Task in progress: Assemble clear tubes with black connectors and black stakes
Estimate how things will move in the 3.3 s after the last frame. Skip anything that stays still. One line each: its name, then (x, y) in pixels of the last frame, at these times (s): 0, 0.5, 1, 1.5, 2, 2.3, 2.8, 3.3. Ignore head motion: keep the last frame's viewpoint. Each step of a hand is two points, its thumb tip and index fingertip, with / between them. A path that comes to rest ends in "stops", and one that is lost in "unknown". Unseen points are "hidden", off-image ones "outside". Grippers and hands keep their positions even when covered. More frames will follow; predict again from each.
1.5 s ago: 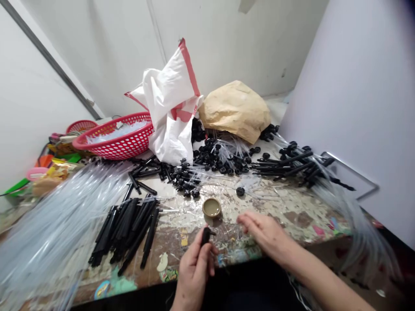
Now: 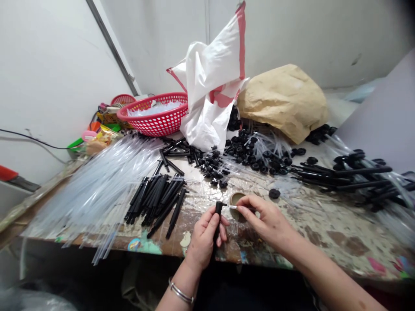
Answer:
black plastic stake: (217, 225) (214, 226) (214, 226) (212, 225) (213, 223) (215, 221) (145, 196) hidden
left hand: (219, 215)/(226, 213) (216, 213)/(224, 214) (217, 214)/(224, 224) (215, 213)/(223, 215) (215, 213)/(223, 213) (216, 217)/(225, 226) (144, 189)/(145, 182) (182, 210)/(184, 198)
right hand: (241, 207)/(238, 211) (236, 207)/(233, 209) (232, 209)/(232, 218) (227, 207)/(227, 214) (225, 208)/(229, 218) (227, 208)/(226, 212) (262, 233)/(253, 224) (195, 178)/(195, 183)

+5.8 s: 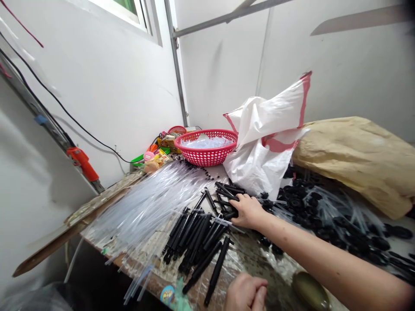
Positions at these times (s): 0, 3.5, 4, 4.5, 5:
right hand: (232, 219)/(231, 204) (116, 251)/(108, 252) unknown

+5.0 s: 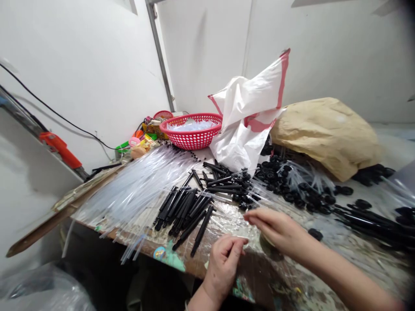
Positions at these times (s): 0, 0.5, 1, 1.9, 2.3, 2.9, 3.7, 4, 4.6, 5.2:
black plastic stake: hidden hidden (247, 245) (241, 255) (244, 255) (236, 254) (236, 252) (233, 252) stops
short clear tube: hidden hidden hidden hidden (348, 242) (283, 234) (255, 231) (251, 230) (248, 228) (246, 231)
right hand: (249, 217)/(241, 219) (219, 176)/(216, 175) (251, 256)/(243, 250) (339, 242)/(333, 243) (362, 254)/(342, 242) (291, 238)/(284, 238) (267, 235)/(261, 234) (262, 233)/(256, 232) (258, 232)/(252, 230) (251, 234)/(247, 242)

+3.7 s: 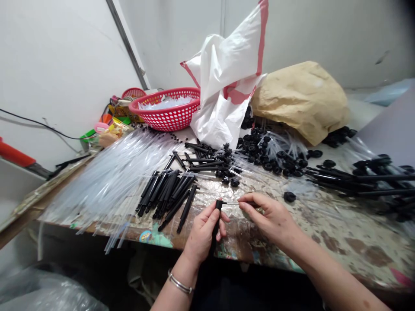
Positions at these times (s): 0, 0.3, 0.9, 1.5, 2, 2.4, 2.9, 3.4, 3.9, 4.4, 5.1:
black plastic stake: (216, 225) (213, 225) (210, 224) (211, 224) (212, 222) (191, 207) hidden hidden hidden hidden hidden
short clear tube: (233, 203) (229, 203) (227, 201) (225, 204) (223, 205) (204, 201) hidden hidden hidden hidden hidden
round black connector: (289, 197) (289, 197) (289, 197) (289, 197) (289, 197) (289, 197) (289, 197) (294, 189) (307, 189) (232, 217) (225, 216)
left hand: (220, 210)/(225, 202) (216, 208)/(223, 203) (212, 208)/(219, 200) (215, 210)/(222, 217) (216, 209)/(222, 214) (195, 209)/(197, 206) (165, 174)/(154, 165) (236, 219)/(236, 210) (235, 220)/(236, 212) (229, 217)/(228, 203) (221, 209)/(224, 201)
right hand: (243, 204)/(238, 204) (239, 203)/(234, 203) (235, 203)/(231, 202) (229, 206)/(227, 214) (226, 207)/(227, 217) (270, 237)/(258, 227) (307, 219)/(293, 218) (291, 190)/(285, 184) (304, 188)/(296, 184) (241, 213)/(233, 201) (281, 179)/(276, 181)

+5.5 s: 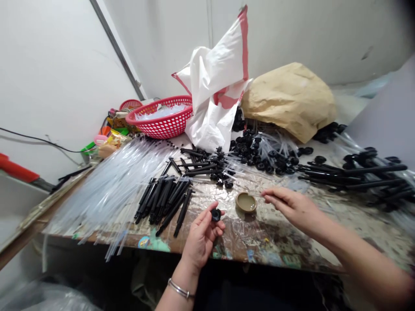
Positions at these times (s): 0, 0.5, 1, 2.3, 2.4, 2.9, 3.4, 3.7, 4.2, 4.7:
round black connector: (215, 214) (218, 216) (218, 217) (220, 210) (227, 185) hidden hidden hidden hidden hidden
short clear tube: (261, 196) (251, 198) (232, 213) (229, 210) hidden hidden hidden hidden hidden hidden
black plastic stake: hidden hidden hidden hidden hidden (197, 170) (201, 167) (209, 214) (211, 217) (213, 220)
right hand: (266, 196)/(260, 198) (258, 196)/(259, 202) (242, 214)/(238, 215) (239, 212)/(230, 211) (247, 196)/(236, 191) (214, 169)/(211, 167) (209, 175)/(207, 173) (223, 227)/(213, 214) (309, 197)/(295, 190) (283, 187)/(272, 186)

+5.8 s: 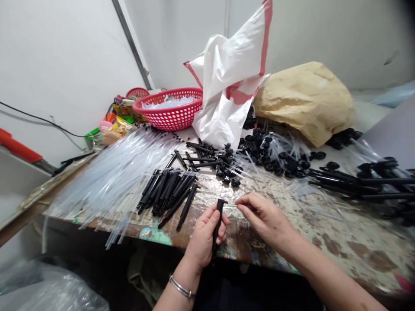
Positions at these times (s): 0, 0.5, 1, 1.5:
left hand: (220, 211)/(225, 211) (219, 212)/(224, 207) (220, 213)/(225, 207) (224, 215)/(230, 219)
right hand: (241, 206)/(237, 207) (239, 205)/(236, 206) (238, 206)/(235, 207) (236, 209)/(237, 216)

